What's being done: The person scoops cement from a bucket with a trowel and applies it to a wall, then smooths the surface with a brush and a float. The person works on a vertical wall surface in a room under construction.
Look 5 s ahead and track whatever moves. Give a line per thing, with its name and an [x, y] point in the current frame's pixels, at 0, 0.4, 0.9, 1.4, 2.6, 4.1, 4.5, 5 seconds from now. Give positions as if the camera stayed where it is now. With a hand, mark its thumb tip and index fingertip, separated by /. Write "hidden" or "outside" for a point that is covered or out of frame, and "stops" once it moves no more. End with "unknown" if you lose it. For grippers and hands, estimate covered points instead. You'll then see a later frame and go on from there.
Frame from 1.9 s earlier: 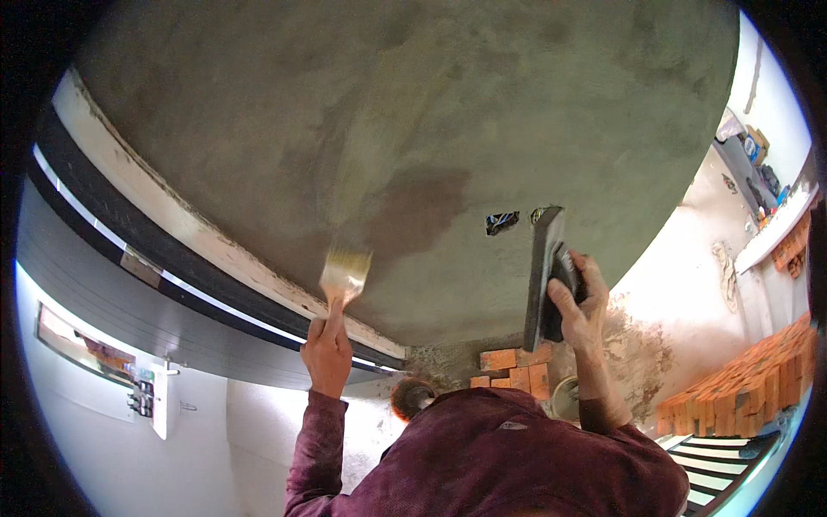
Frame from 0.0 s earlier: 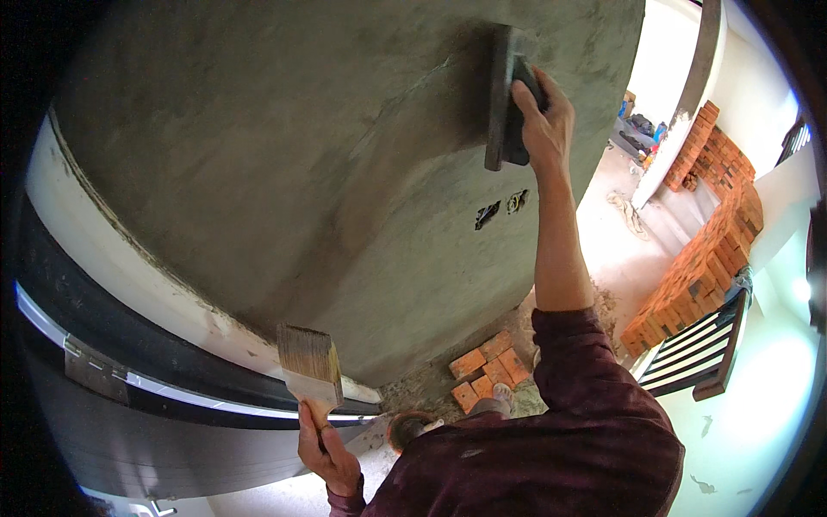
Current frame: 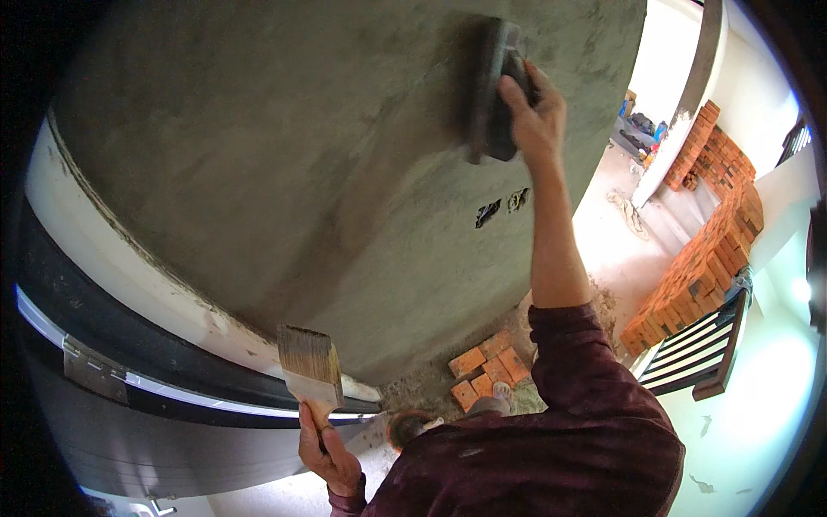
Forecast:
wide wooden-handled paintbrush: [313, 383] [299, 371] [293, 361] [325, 252] [334, 349] [285, 263] [320, 324] [301, 253]
dark rectangular plastering float: [498, 92] [397, 211] [321, 282] [383, 261] [467, 74] [506, 347] [511, 351] [501, 327]
left hand: [321, 430]/[300, 405] [309, 423]/[285, 393] [313, 415]/[283, 382] [323, 326]/[301, 285] [345, 395]/[333, 371] [307, 328]/[283, 293] [337, 361]/[318, 335] [321, 298]/[297, 266]
right hand: [504, 85]/[518, 71] [405, 223]/[411, 201] [340, 302]/[326, 275] [387, 273]/[384, 252] [469, 75]/[485, 43] [501, 345]/[501, 325] [510, 350]/[507, 330] [503, 324]/[499, 298]

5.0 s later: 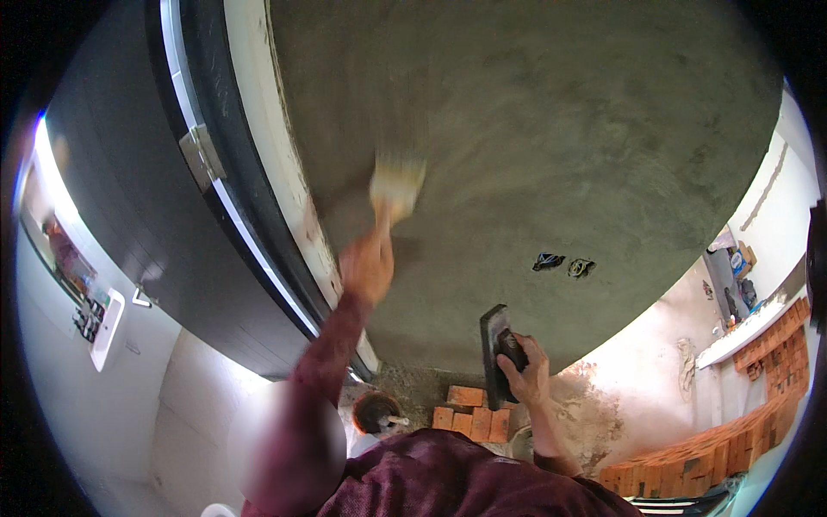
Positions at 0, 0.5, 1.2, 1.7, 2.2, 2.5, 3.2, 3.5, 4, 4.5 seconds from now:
wide wooden-handled paintbrush: [393, 196] [368, 317] [357, 317] [366, 310] [352, 288] [357, 282] [342, 253] [334, 220] [341, 210] [332, 197]
dark rectangular plastering float: [500, 355] [479, 84] [474, 94] [431, 148] [476, 103] [420, 145] [641, 138] [413, 146] [403, 216] [477, 327]
left hand: [386, 236]/[384, 202] [351, 344]/[358, 327] [330, 335]/[344, 325] [339, 322]/[356, 315] [324, 309]/[338, 295] [328, 307]/[342, 290] [313, 288]/[320, 261] [308, 258]/[315, 227] [310, 255]/[315, 222] [327, 240]/[319, 212]
right hand: [502, 354]/[514, 333] [476, 83]/[503, 66] [458, 99]/[483, 82] [448, 149]/[469, 133] [473, 121]/[496, 98] [421, 161]/[437, 135] [636, 121]/[654, 127] [406, 176]/[416, 142] [402, 235]/[404, 208] [479, 325]/[497, 309]

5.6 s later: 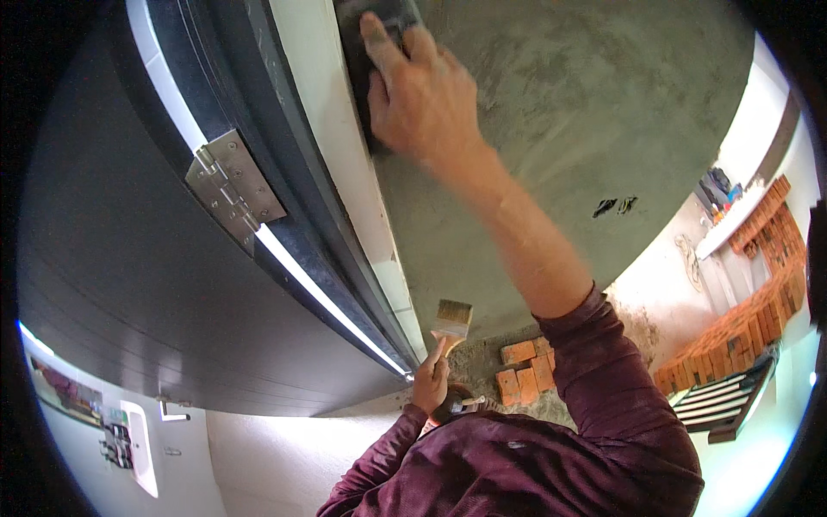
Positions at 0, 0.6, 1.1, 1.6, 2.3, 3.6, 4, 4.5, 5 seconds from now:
wide wooden-handled paintbrush: [451, 327] [443, 356] [437, 363] [444, 365] [440, 376] [427, 355] [418, 313] [367, 86] [374, 25]
dark rectangular plastering float: [382, 58] [402, 71] [419, 226] [424, 262] [421, 274] [488, 111] [480, 321] [553, 350] [547, 335]
left hand: [444, 361]/[442, 339] [435, 379]/[437, 361] [429, 386]/[432, 371] [436, 392]/[437, 371] [434, 402]/[425, 380] [421, 397]/[405, 369] [414, 363]/[393, 330] [388, 163]/[347, 116] [384, 110]/[351, 55]
right hand: [384, 81]/[372, 24] [403, 79]/[396, 21] [426, 238]/[414, 194] [419, 284]/[414, 246] [417, 298]/[410, 262] [478, 112]/[485, 70] [488, 339]/[483, 315] [553, 353]/[561, 331] [547, 339]/[552, 314]

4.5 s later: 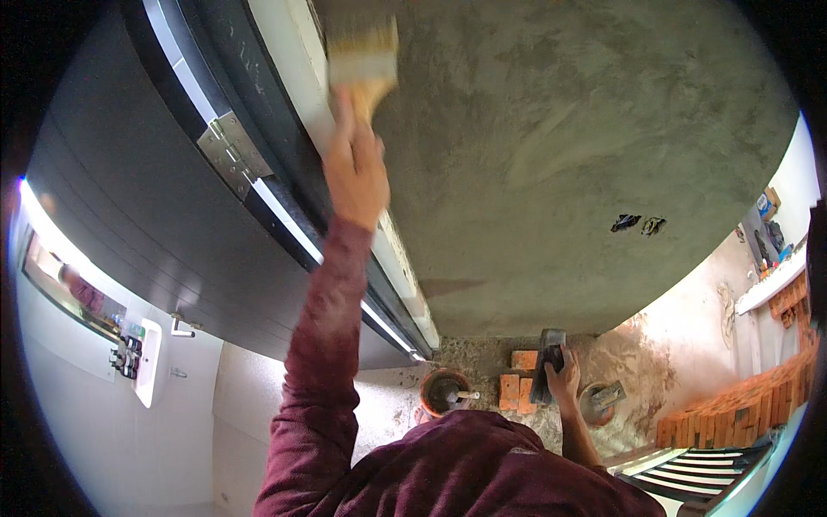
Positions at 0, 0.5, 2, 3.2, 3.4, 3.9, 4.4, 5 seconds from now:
wide wooden-handled paintbrush: [363, 70] [356, 20] [444, 309] [435, 344] [439, 349] [439, 347] [437, 356] [442, 345]
dark rectangular plastering float: [549, 363] [544, 346] outside [425, 251] [408, 92] [407, 110] [420, 249] outside
left hand: [379, 138]/[343, 94] [365, 91]/[335, 47] [429, 340]/[430, 317] [422, 363]/[429, 346] [424, 366]/[427, 346] [423, 367]/[426, 346] [419, 375]/[425, 365] [419, 369]/[424, 355]
right hand: [548, 366]/[563, 346] [544, 349]/[557, 326] unknown

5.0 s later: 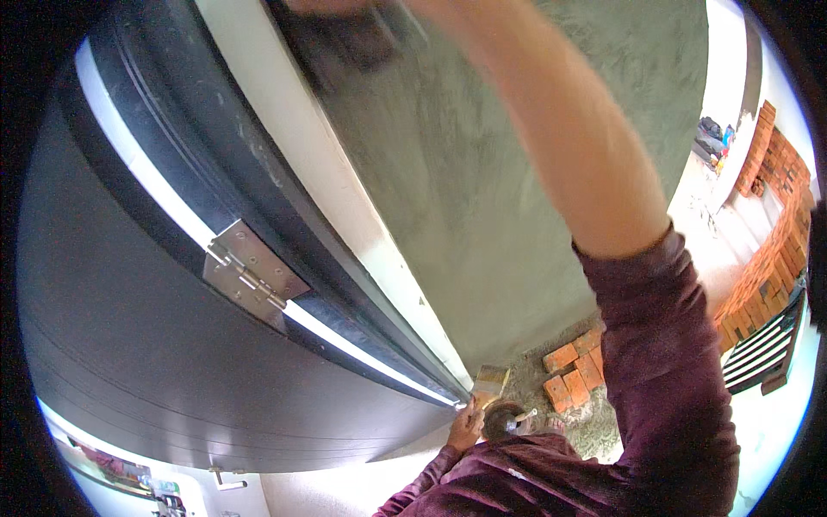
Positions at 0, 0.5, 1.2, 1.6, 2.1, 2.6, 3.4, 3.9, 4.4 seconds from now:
wide wooden-handled paintbrush: [487, 386] [480, 387] [488, 383] [492, 391] [474, 407] [480, 407] [475, 390] [372, 183] [407, 222]
dark rectangular plastering float: [351, 26] [421, 240] [357, 133] [334, 77] [435, 279] [391, 175] [530, 288] [591, 366] [593, 348]
left hand: [478, 418]/[474, 404] [474, 409]/[470, 395] [486, 408]/[479, 391] [486, 414]/[486, 412] [472, 436]/[469, 427] [473, 437]/[473, 432] [470, 421]/[458, 397] [408, 245]/[373, 217] [431, 267]/[403, 242]
right hand: outside [429, 255]/[396, 201] [362, 164]/[334, 107] [323, 85]/[288, 20] [441, 303]/[415, 266] [384, 190]/[357, 139] [529, 279]/[507, 241] [592, 358]/[586, 336] [595, 343]/[584, 323]

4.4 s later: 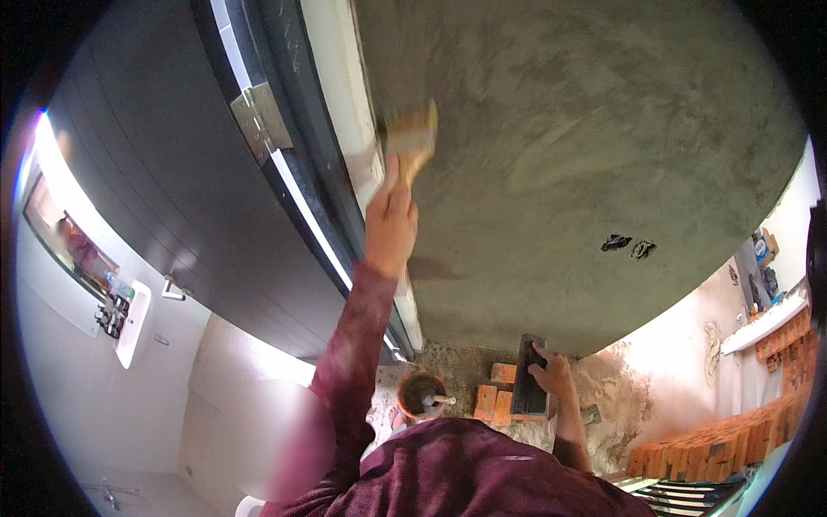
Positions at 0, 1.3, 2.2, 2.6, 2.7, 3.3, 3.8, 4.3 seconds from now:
wide wooden-handled paintbrush: [411, 143] [394, 103] [447, 299] [425, 338] [416, 343] [436, 340] [431, 346] [418, 347]
dark rectangular plastering float: [531, 375] [518, 367] [407, 90] [420, 210] [418, 132] [418, 131] [414, 139] [411, 134]
left hand: [408, 185]/[402, 159] [405, 169]/[397, 129] [429, 334]/[438, 306] [400, 354]/[412, 338] [394, 357]/[406, 342] [407, 354]/[418, 340] [404, 360]/[416, 350] [397, 359]/[409, 347]
right hand: [535, 371]/[539, 347] [523, 363]/[521, 333] [413, 90]/[404, 40] [427, 197]/[420, 155] [418, 132]/[410, 85] [410, 102]/[409, 70] [408, 114]/[416, 90] [404, 121]/[409, 96]

